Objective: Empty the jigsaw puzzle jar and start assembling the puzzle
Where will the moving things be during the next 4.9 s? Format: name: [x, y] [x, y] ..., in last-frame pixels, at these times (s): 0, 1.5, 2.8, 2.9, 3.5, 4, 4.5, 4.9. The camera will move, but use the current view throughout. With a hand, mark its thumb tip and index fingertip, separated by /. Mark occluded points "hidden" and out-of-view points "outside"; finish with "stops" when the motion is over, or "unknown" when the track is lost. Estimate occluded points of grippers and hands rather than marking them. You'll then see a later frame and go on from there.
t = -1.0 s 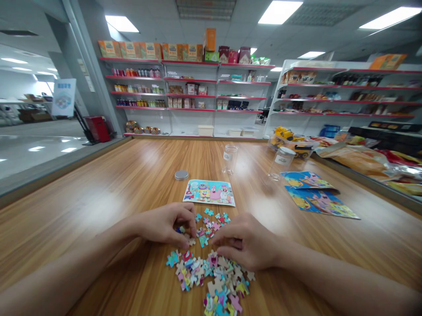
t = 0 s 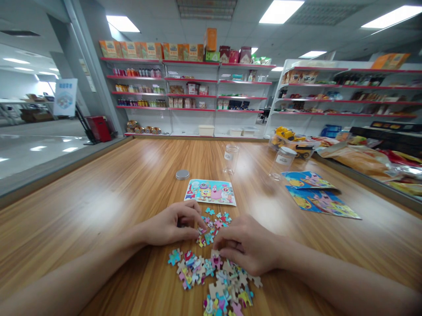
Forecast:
left hand: [203, 240]/[207, 237] [201, 258]/[209, 245] [207, 291]/[206, 267] [207, 296]/[203, 269] [212, 252]/[200, 248] [204, 262]/[211, 258] [207, 257]/[201, 261] [205, 257]/[212, 257]
right hand: [224, 255]/[217, 255] [219, 243]/[212, 237] [236, 280]/[224, 272] [235, 289]/[225, 276] [234, 293]/[235, 275] [226, 273]/[234, 266] [218, 245]/[223, 246] [216, 279]/[212, 270]

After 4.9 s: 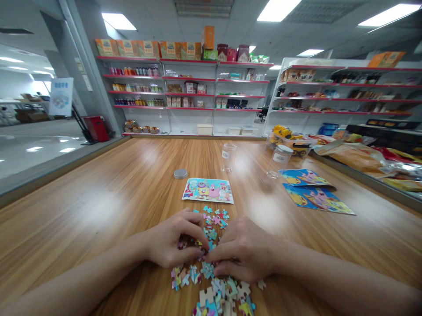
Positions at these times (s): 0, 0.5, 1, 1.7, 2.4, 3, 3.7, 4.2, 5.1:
left hand: [202, 254]/[209, 254] [206, 279]/[208, 264] [211, 279]/[210, 253] [207, 272]/[212, 265] [214, 253]/[214, 252] outside/[208, 289] [192, 207]/[191, 213] [190, 226]/[191, 227] [183, 248]/[186, 242]
right hand: [214, 275]/[210, 267] [218, 267]/[218, 263] [220, 265]/[218, 257] [231, 257]/[224, 263] [226, 260]/[223, 264] [222, 308]/[221, 282] [219, 223]/[222, 230] [226, 212]/[231, 221] [233, 207]/[247, 214]

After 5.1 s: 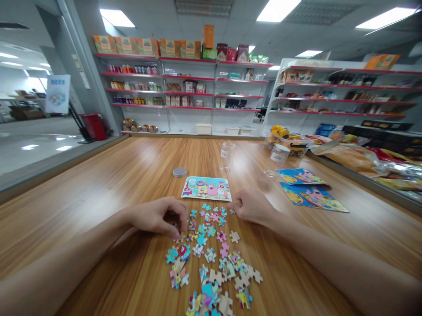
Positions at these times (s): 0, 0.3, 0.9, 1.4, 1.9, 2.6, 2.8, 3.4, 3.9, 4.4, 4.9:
tan-backed puzzle piece: [235, 236] [233, 237] [233, 228] [233, 229] [232, 229] hidden hidden hidden hidden hidden hidden
tan-backed puzzle piece: [257, 276] [257, 276] [257, 276] [257, 276] [257, 276] [257, 276] [259, 278] [254, 251] stops
left hand: [182, 244]/[186, 238] [179, 246]/[187, 236] [178, 238]/[179, 235] [189, 211]/[189, 210] [180, 248]/[186, 235] [183, 238]/[187, 236] [184, 240]/[187, 236] [185, 227]/[192, 228] [185, 225]/[191, 228] [220, 279]/[234, 265] [219, 277]/[237, 261]
right hand: [231, 205]/[245, 211] [234, 247]/[236, 233] [232, 237]/[238, 228] [233, 239]/[242, 229] [230, 241]/[244, 230] [242, 266]/[246, 246] [250, 279]/[246, 254] [244, 255]/[244, 242] [236, 248]/[225, 244] [233, 244]/[224, 243] [229, 244]/[225, 239]

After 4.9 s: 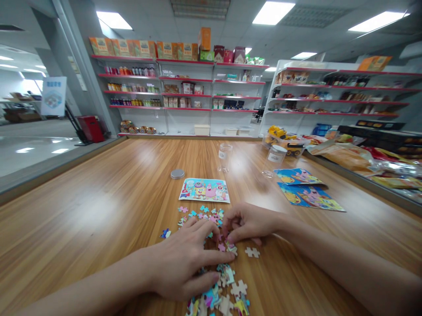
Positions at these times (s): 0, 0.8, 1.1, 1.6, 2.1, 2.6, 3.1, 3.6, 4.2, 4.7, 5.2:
left hand: [218, 280]/[236, 263] [213, 268]/[229, 258] [212, 261]/[226, 257] [211, 266]/[223, 258] [214, 276]/[214, 271] [212, 276]/[219, 275] [210, 282]/[223, 279] [212, 281]/[223, 270] [215, 263]/[221, 265] [214, 261]/[223, 266] [214, 306]/[219, 284]
right hand: [228, 246]/[224, 241] [237, 269]/[224, 250] [234, 259]/[234, 245] [252, 262]/[248, 241] [234, 296]/[223, 266] [233, 292]/[222, 271] [235, 286]/[228, 271] [239, 268]/[232, 259] [232, 280]/[227, 277] [236, 289]/[229, 283] [241, 294]/[231, 286]

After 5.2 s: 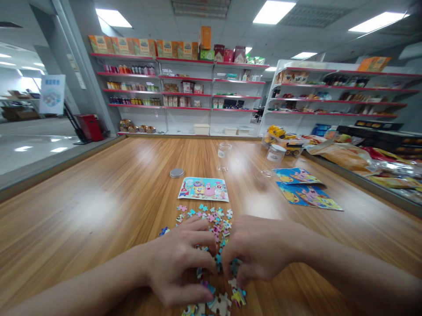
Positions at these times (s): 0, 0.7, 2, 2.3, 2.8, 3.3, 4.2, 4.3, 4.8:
tan-backed puzzle piece: hidden hidden hidden hidden hidden [165, 261] [149, 261] [150, 265] [150, 278]
left hand: [212, 303]/[217, 282] outside/[213, 291] [190, 224]/[193, 222] [189, 218]/[190, 219] [164, 263]/[171, 253] [165, 263]/[163, 256] [147, 252]/[146, 256] [149, 254]/[146, 257] [175, 252]/[185, 258]
right hand: [239, 291]/[229, 284] [242, 290]/[226, 274] [227, 199]/[232, 204] [227, 202]/[233, 207] [230, 207]/[235, 213] [217, 230]/[212, 229] [220, 223]/[216, 229] stops

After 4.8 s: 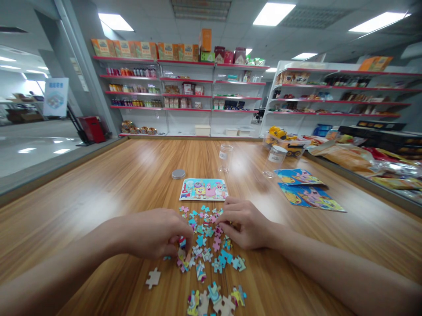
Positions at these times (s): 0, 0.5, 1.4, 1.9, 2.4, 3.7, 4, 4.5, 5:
left hand: [177, 253]/[187, 259] [173, 255]/[176, 250] [182, 302]/[195, 304] [184, 306]/[193, 304] [194, 313]/[197, 295] [183, 308]/[195, 295] [182, 309]/[193, 296] [188, 300]/[193, 294] outside/[204, 310]
right hand: [222, 225]/[219, 230] [222, 224]/[218, 228] [231, 292]/[215, 295] [229, 292]/[210, 302] [223, 275]/[216, 282] [207, 285]/[211, 276] [214, 275]/[208, 273] outside/[219, 297] outside/[225, 295]

